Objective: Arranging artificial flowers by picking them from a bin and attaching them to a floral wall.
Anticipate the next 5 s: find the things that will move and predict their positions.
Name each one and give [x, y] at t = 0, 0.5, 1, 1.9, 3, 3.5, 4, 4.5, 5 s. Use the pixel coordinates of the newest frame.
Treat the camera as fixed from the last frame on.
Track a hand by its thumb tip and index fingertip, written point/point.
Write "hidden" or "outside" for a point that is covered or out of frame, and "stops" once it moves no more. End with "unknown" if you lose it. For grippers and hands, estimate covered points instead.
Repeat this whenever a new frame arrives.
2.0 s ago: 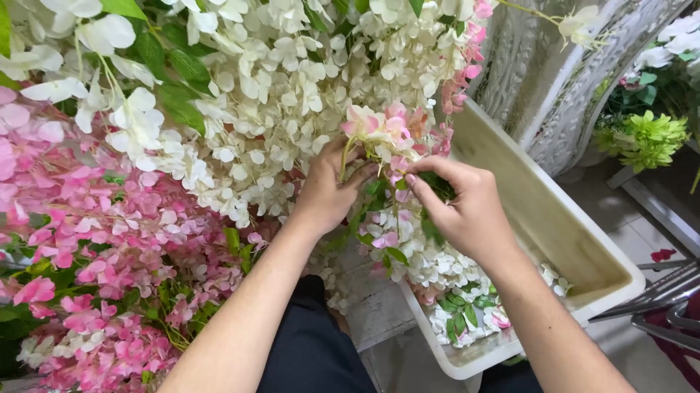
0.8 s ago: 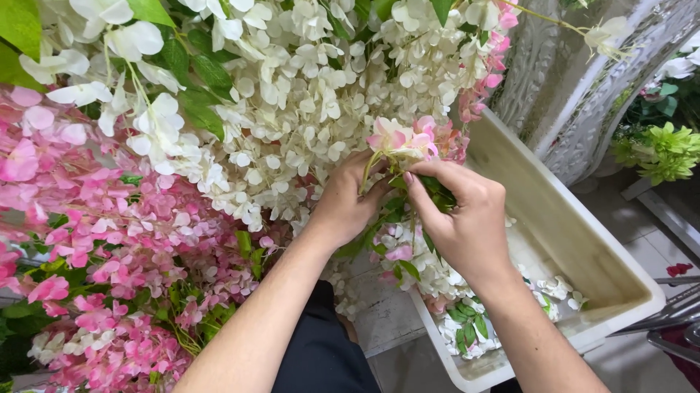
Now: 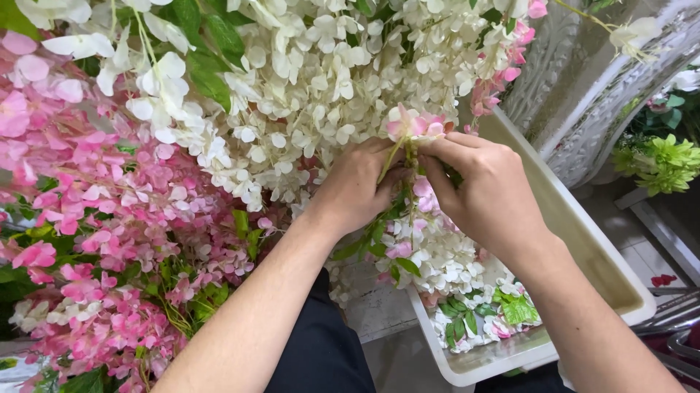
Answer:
white and pink artificial wisteria spray: [416, 196] [416, 197] [422, 192] [434, 204] [439, 218] [442, 220] [474, 221] [521, 229] [503, 249]
left hand: [406, 167]/[408, 166] [392, 177]/[399, 171] [420, 169]/[420, 150] [429, 172]/[427, 155] [426, 190]/[436, 187] [453, 190]/[463, 167] [483, 187]/[490, 171] [381, 182]/[387, 174] [359, 217]/[365, 215]
right hand: [425, 154]/[420, 164] [423, 159]/[414, 159] [436, 157]/[429, 154] [439, 160]/[429, 151] [453, 162]/[461, 173] [449, 193]/[459, 173] [494, 163]/[510, 146] [600, 187]/[608, 170] [558, 210]/[565, 201]

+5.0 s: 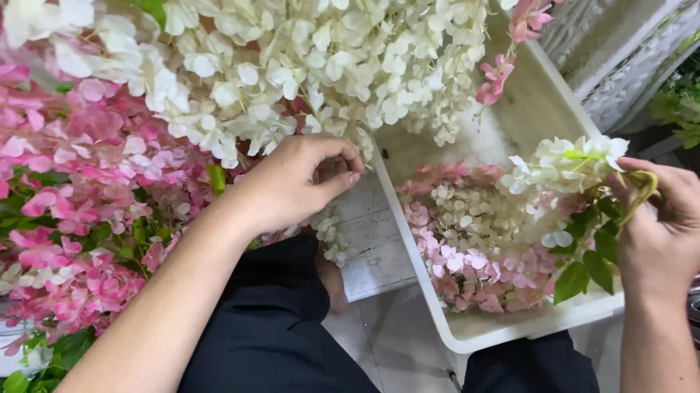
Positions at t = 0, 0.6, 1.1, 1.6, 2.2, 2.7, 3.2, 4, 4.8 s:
white and pink artificial wisteria spray: [530, 218] [544, 206] [536, 156] [527, 102] [502, 179] [510, 156] [487, 157] [467, 179] [481, 128]
left hand: [356, 182]/[363, 179] [387, 189]/[395, 188] [522, 155]/[499, 160] [497, 47]/[483, 52] [526, 169]/[492, 154] [504, 116]/[508, 117] [480, 118]/[470, 142] [443, 121]/[450, 136] [454, 48]/[471, 47]

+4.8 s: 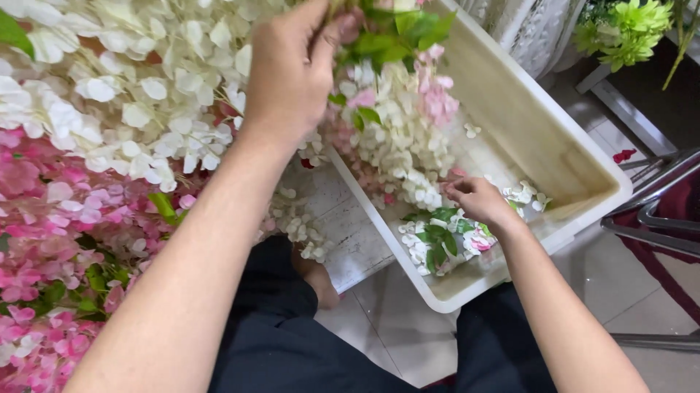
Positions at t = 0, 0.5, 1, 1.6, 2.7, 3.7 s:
white and pink artificial wisteria spray: [394, 93] [417, 92] [426, 61] [403, 51] [427, 76] [396, 132]
bright green leaf with white and pink blossoms: [481, 231] [481, 231] [481, 231] [481, 231] [492, 220] hidden
left hand: [345, 20]/[361, 15] [373, 28]/[384, 19] outside outside [363, 27]/[376, 30] [353, 61]/[358, 72]
right hand: [449, 190]/[440, 192] [440, 229]/[436, 208] [413, 209]/[406, 191] [405, 226]/[410, 229] [477, 207]/[481, 185] [451, 234]/[448, 232]

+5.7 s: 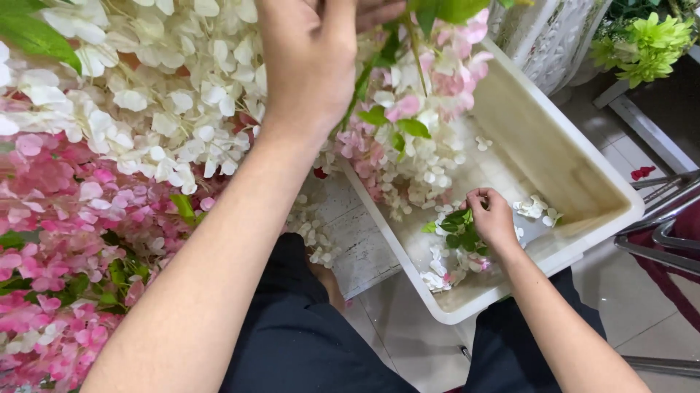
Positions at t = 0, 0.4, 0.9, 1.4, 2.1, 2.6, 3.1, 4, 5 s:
dark green leaf sprig: [462, 227] [474, 209] [445, 189] [422, 182] [425, 172] [415, 167] [406, 183] [410, 175] [389, 183]
right hand: [471, 194]/[465, 196] [470, 178]/[469, 172] [456, 159]/[447, 149] [431, 150]/[417, 155] [435, 145]/[427, 137] [405, 135]/[418, 137] [400, 124]/[399, 121] [411, 126]/[407, 131] [398, 128]/[404, 116]

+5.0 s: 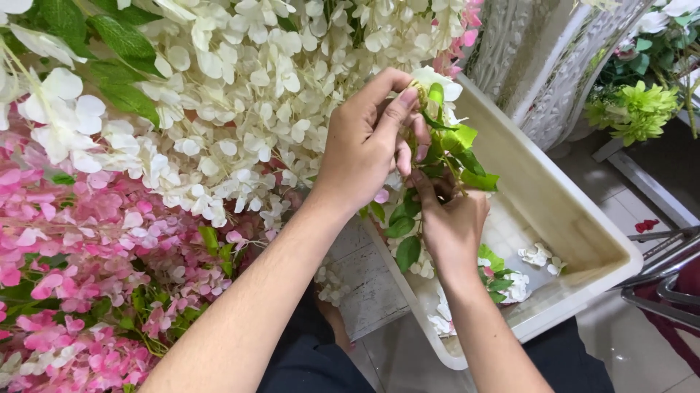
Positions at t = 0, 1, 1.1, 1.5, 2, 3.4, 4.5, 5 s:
dark green leaf sprig: [407, 224] [394, 224] [393, 222] [409, 207] [430, 184] [422, 192] [408, 215] [416, 220]
left hand: [415, 96]/[427, 110] [412, 102]/[424, 114] [411, 101]/[424, 112] [418, 104]/[429, 114] [414, 98]/[424, 112] [395, 97]/[411, 114] [400, 98]/[414, 112] [407, 104]/[423, 119]
right hand: [418, 178]/[423, 168] [409, 176]/[415, 194] [408, 173]/[416, 196] [415, 177]/[414, 186] [417, 174]/[417, 182] [412, 180]/[407, 181] [416, 196]/[417, 195] [419, 193]/[418, 210]

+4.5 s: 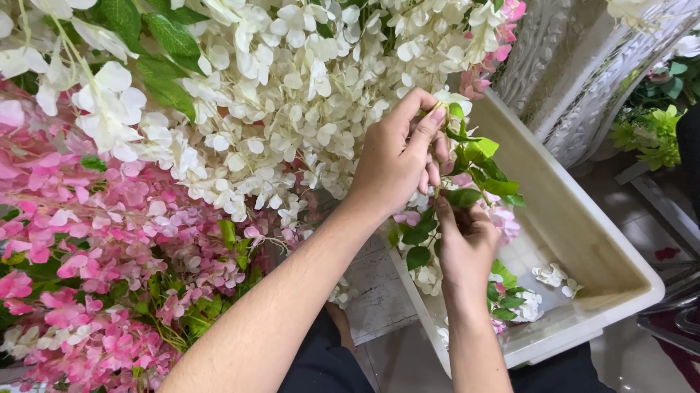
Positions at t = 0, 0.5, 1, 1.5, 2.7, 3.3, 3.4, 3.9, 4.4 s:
dark green leaf sprig: [429, 227] [437, 233] [447, 211] [421, 223] [411, 227] [423, 229] [422, 227] [429, 229] [428, 223]
left hand: [437, 113]/[449, 126] [443, 119]/[457, 134] [442, 123]/[459, 138] [418, 112]/[438, 125] [424, 115]/[442, 132] [432, 118]/[447, 137] [434, 118]/[449, 137] [440, 118]/[454, 138] [435, 110]/[449, 118]
right hand: [438, 208]/[439, 207] [442, 206]/[439, 223] [428, 203]/[434, 215] [432, 202]/[430, 206] [427, 182]/[420, 186] [445, 190]/[436, 192] [444, 190]/[436, 193] [446, 185]/[438, 188] [454, 200]/[455, 195]

